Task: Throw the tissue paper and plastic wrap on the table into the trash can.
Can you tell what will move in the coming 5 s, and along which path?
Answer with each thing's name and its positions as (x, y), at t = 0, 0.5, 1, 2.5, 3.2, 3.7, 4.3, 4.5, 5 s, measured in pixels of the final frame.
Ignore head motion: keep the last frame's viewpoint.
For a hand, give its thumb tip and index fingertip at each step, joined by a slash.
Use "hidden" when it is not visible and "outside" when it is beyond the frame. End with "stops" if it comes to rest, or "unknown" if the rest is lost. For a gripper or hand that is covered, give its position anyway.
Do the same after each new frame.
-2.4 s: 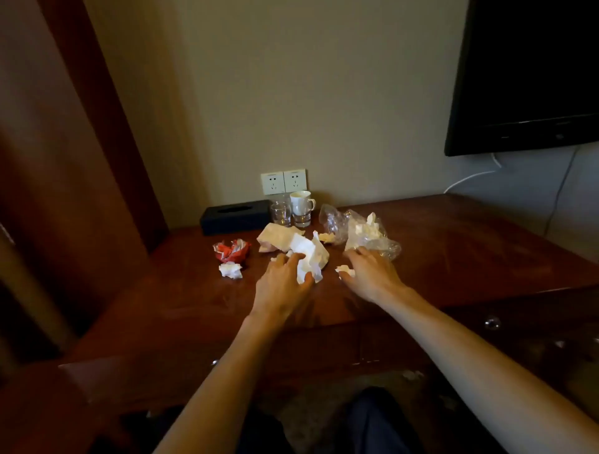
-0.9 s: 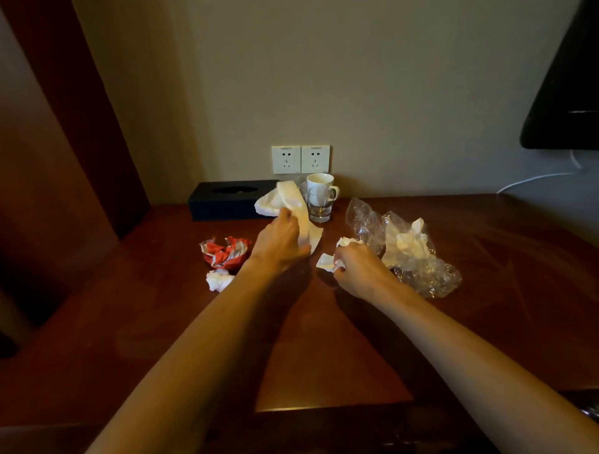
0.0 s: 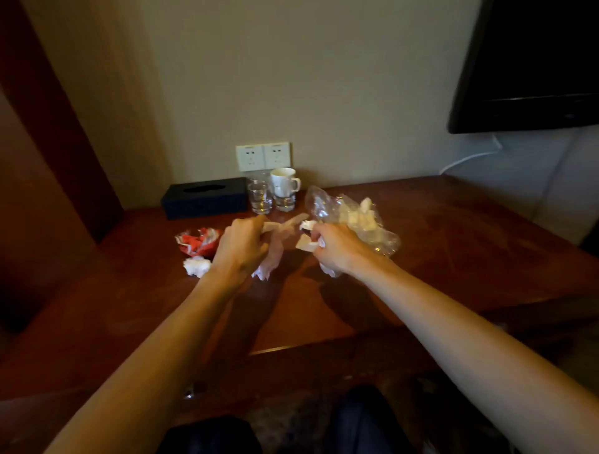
large white and beige tissue sheets: (276, 242) (529, 416) outside hidden hidden hidden hidden hidden outside
small white tissue scrap: (314, 249) (571, 418) outside hidden hidden hidden hidden hidden hidden
smaller clear plastic wrap with tissue: (319, 206) (319, 206) (319, 206) (319, 206) (326, 214) (314, 221) (319, 237) (321, 244) (435, 233)
larger clear plastic wrap with tissue: (366, 227) (366, 227) (366, 227) (366, 227) (368, 201) (393, 191) (420, 218) (420, 219) (474, 235)
left hand: (268, 236)/(271, 232) (531, 405)/(517, 395) (570, 442)/(564, 441) (383, 271)/(376, 259) (331, 226)/(328, 217) (308, 210)/(304, 204) (337, 259)/(333, 239) (320, 253)/(324, 239) (437, 236)/(433, 208)
right hand: (322, 246)/(314, 239) (557, 391)/(570, 403) outside (402, 260)/(405, 247) (367, 236)/(364, 231) (385, 207)/(395, 212) (387, 233)/(402, 209) (403, 231)/(408, 227) (466, 228)/(472, 230)

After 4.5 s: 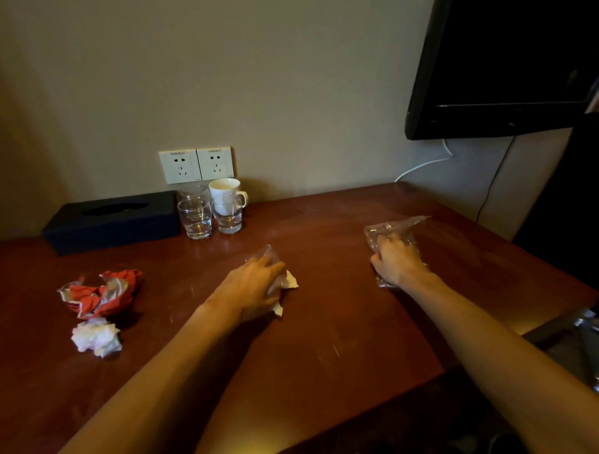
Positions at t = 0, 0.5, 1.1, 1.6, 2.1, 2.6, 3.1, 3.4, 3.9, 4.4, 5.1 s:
smaller clear plastic wrap with tissue: (279, 279) (461, 294) outside outside hidden hidden hidden hidden hidden hidden hidden
larger clear plastic wrap with tissue: (393, 241) (485, 280) outside outside outside stops
crumpled red wrapper: (100, 293) (100, 293) (100, 293) (100, 293) (100, 293) (100, 293) (100, 293) (100, 293) (60, 280) (179, 295) outside
crumpled white tissue ball: (96, 337) (96, 337) (96, 337) (96, 337) (96, 337) (96, 337) (96, 337) (96, 337) (87, 332) (233, 277) outside
left hand: (278, 292)/(282, 272) (437, 282)/(430, 244) outside outside outside/(534, 449) outside/(562, 438) (174, 357)/(146, 310) (108, 306)/(79, 268) (71, 299)/(39, 269) (197, 323)/(166, 288) outside
right hand: (374, 255)/(378, 249) (462, 263)/(470, 265) outside outside outside (588, 421)/(571, 380) (228, 326)/(231, 283) (160, 315)/(166, 284) (67, 343)/(77, 311) (230, 290)/(231, 280) outside

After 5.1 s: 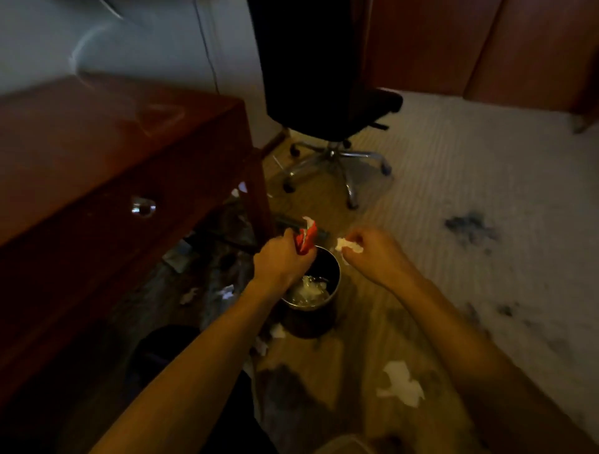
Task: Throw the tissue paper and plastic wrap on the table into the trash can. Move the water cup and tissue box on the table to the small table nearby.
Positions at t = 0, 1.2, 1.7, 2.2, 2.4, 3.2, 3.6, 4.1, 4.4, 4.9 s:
left hand: (318, 251)/(300, 247) outside outside outside outside unknown
right hand: (342, 250)/(346, 241) (20, 190)/(28, 178) outside outside outside unknown

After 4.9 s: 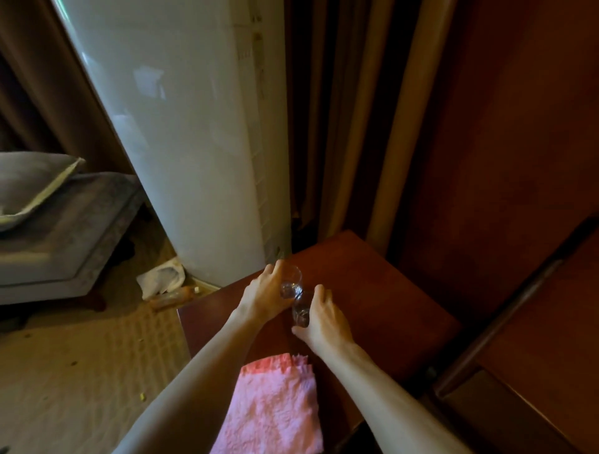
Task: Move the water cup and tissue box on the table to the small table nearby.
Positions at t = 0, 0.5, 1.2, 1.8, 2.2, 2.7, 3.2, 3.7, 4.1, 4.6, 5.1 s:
clear drinking glass: outside outside outside outside outside outside (383, 247) (329, 259) (322, 271) stops
white mug: outside outside outside outside hidden hidden (435, 298) (351, 286) (345, 293) (349, 298) (349, 298)
left hand: (302, 300)/(290, 265) (432, 276)/(430, 242) unknown
right hand: (292, 329)/(318, 284) (435, 290)/(447, 236) unknown

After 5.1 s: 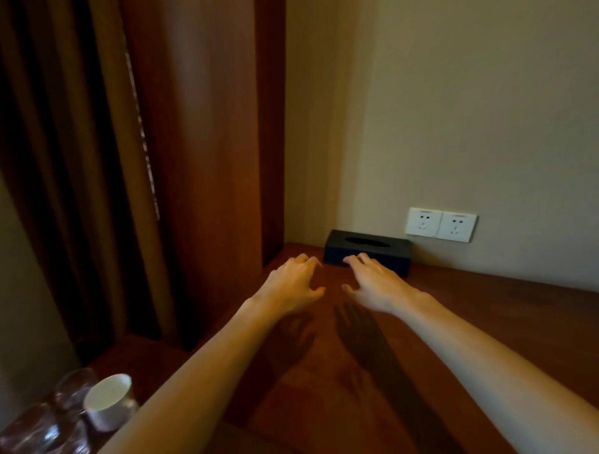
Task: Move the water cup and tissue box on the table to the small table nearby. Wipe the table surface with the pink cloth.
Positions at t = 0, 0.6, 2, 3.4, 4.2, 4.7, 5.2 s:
dark tissue box: (368, 251) (366, 248) (123, 333) (137, 360) stops
pink cloth: outside outside outside outside outside (240, 415) (228, 393)
left hand: (327, 286)/(321, 262) (362, 260)/(359, 241) (105, 351)/(119, 323) outside outside (171, 386)/(173, 368) (155, 390)/(172, 379)
right hand: (340, 283)/(342, 253) (375, 259)/(374, 245) (126, 347)/(133, 329) outside outside (178, 425)/(195, 379) (179, 401)/(180, 367)

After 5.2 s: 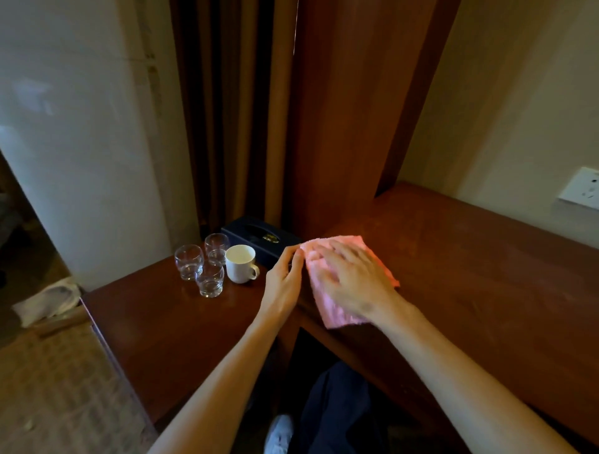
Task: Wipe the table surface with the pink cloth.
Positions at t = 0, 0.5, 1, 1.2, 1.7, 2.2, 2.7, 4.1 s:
pink cloth: (344, 279) (339, 266) (350, 249) (356, 254) (370, 235) (372, 222) (367, 242) (384, 266)
left hand: (302, 250)/(312, 247) (303, 250)/(310, 253) (301, 251)/(308, 249) (312, 235)/(307, 223) (332, 229)/(326, 233) (344, 223)/(334, 229) (340, 226)/(334, 228) (337, 230)/(335, 222)
right hand: (321, 263)/(318, 242) (314, 249)/(315, 239) (333, 233)/(320, 230) (326, 243)/(321, 231) (353, 222)/(347, 216) (358, 207)/(359, 204) (353, 222)/(354, 218) (374, 245)/(366, 238)

